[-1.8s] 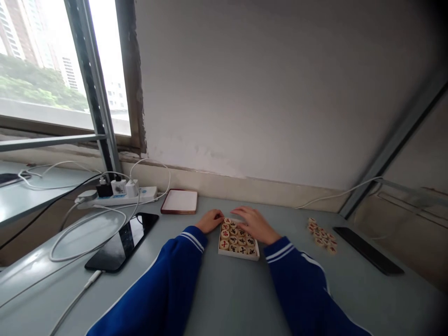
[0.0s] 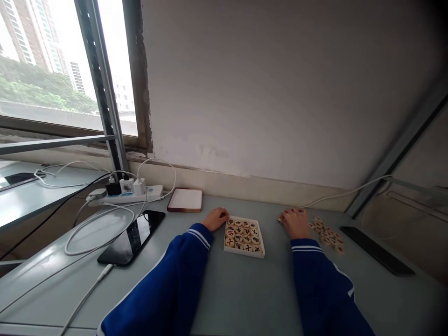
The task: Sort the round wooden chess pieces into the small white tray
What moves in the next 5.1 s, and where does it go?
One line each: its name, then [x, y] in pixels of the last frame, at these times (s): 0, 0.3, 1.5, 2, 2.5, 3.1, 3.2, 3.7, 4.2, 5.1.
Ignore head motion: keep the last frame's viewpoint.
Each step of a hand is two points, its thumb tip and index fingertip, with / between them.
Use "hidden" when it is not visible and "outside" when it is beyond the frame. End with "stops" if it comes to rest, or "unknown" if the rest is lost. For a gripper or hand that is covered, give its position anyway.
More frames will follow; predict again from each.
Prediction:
round wooden chess piece, red character: [230, 232] [230, 232] [302, 226] hidden hidden hidden hidden hidden hidden hidden
round wooden chess piece, red character: [230, 242] [230, 242] [230, 242] [230, 242] [236, 230] [314, 232] hidden hidden hidden hidden

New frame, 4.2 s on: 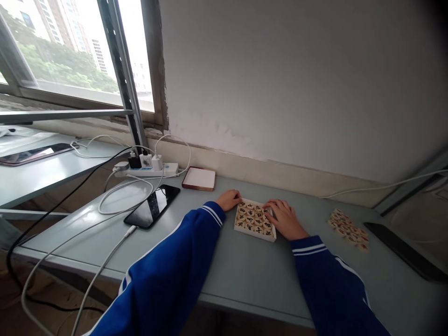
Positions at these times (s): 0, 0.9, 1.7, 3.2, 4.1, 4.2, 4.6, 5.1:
round wooden chess piece, black character: [267, 211] [266, 211] [288, 210] hidden hidden hidden hidden hidden
round wooden chess piece, black character: hidden [266, 220] [266, 220] [306, 218] [324, 219] [324, 219] hidden hidden
round wooden chess piece, black character: hidden [267, 225] [267, 225] [267, 225] [264, 219] [266, 214] [301, 216] hidden
right hand: [266, 213]/[263, 209] [266, 212]/[266, 212] [292, 212]/[287, 211] [305, 221]/[297, 213] [260, 221]/[262, 218] [265, 215]/[266, 212] [302, 212]/[303, 213] [311, 213]/[307, 206]

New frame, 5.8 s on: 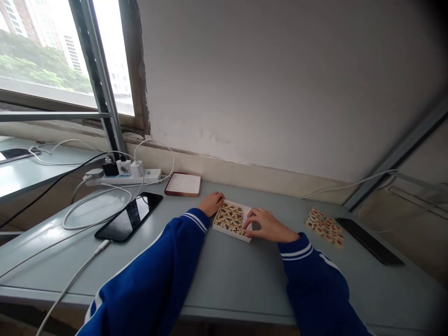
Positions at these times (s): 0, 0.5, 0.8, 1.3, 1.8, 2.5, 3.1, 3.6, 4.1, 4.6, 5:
round wooden chess piece, black character: [246, 231] [264, 215] [275, 215] hidden hidden hidden hidden hidden hidden hidden hidden
round wooden chess piece, black character: hidden hidden hidden [240, 209] [240, 209] [244, 210] [297, 212] hidden hidden hidden hidden
round wooden chess piece, black character: hidden hidden hidden hidden hidden hidden [239, 218] [239, 217] [258, 201] [305, 212] hidden
right hand: [244, 234]/[245, 231] [262, 214]/[261, 212] [271, 207]/[268, 200] [299, 212]/[293, 196] [245, 209]/[241, 208] [242, 213]/[243, 212] [299, 214]/[294, 212] [245, 221]/[237, 214] [257, 206]/[255, 198] [306, 211]/[305, 212] [251, 213]/[245, 209]

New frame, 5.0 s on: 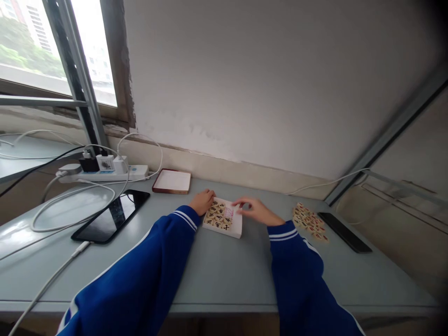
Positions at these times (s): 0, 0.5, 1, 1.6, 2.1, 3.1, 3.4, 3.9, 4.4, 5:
round wooden chess piece, black character: hidden hidden [229, 213] [228, 212] [280, 200] hidden hidden hidden hidden hidden
round wooden chess piece, black character: hidden hidden hidden hidden [227, 221] [227, 220] [228, 213] [299, 205] hidden hidden
right hand: [241, 210]/[235, 206] [229, 227]/[223, 224] [234, 213]/[228, 210] [231, 218]/[226, 211] [280, 203]/[279, 202] [231, 227]/[226, 220] [232, 218]/[231, 208] [299, 209]/[297, 209] [228, 217]/[220, 209] [229, 211]/[222, 203]

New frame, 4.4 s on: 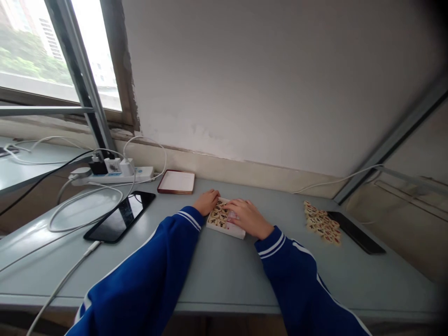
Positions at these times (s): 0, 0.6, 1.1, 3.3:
right hand: [231, 216]/[224, 209] [233, 210]/[225, 203] [236, 203]/[234, 198] [230, 215]/[227, 210]

